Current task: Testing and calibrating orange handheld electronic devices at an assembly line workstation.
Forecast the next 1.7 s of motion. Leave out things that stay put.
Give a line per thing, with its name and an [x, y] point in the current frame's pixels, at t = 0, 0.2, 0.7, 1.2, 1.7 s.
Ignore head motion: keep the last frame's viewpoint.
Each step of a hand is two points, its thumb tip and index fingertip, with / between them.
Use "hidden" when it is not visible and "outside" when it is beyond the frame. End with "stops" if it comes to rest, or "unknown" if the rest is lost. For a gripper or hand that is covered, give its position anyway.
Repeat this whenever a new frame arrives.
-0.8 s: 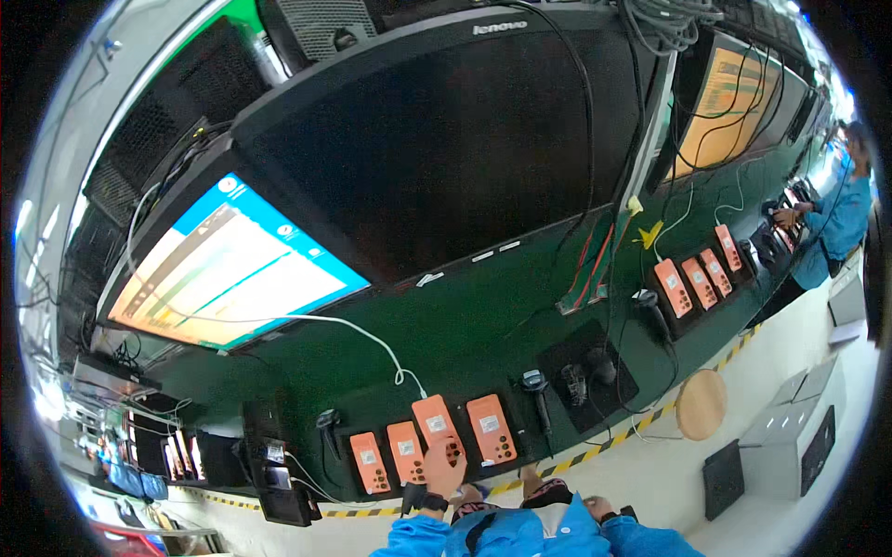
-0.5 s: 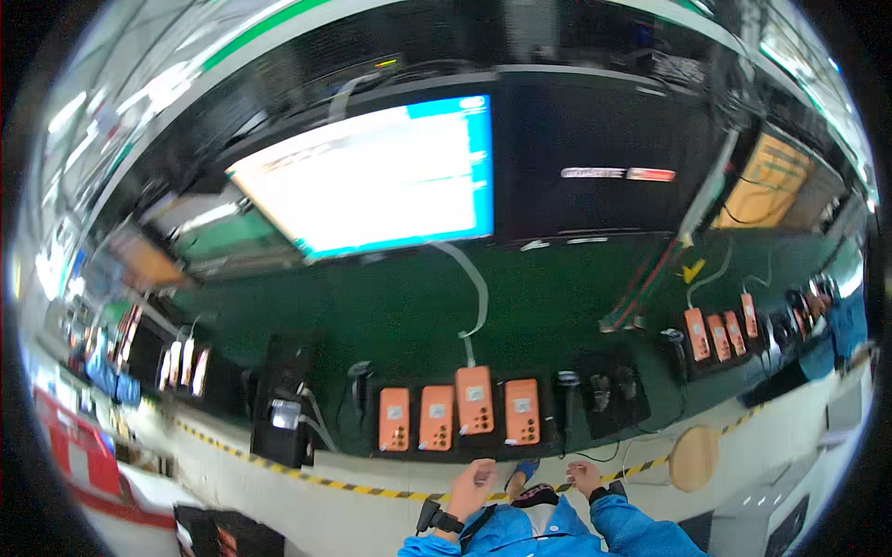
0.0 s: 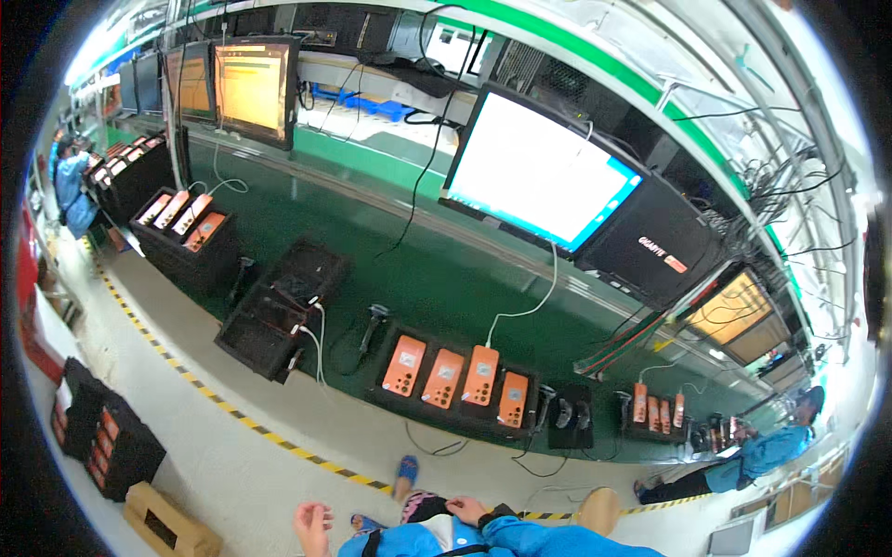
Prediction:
left hand: [319, 507]/[322, 505] [304, 485]/[312, 479] [208, 435]/[210, 432] [232, 402]/[236, 396] [226, 406]/[232, 398]
right hand: [446, 506]/[446, 503] [427, 501]/[428, 499] [291, 438]/[296, 439] [251, 389]/[257, 391] [287, 452]/[295, 456]

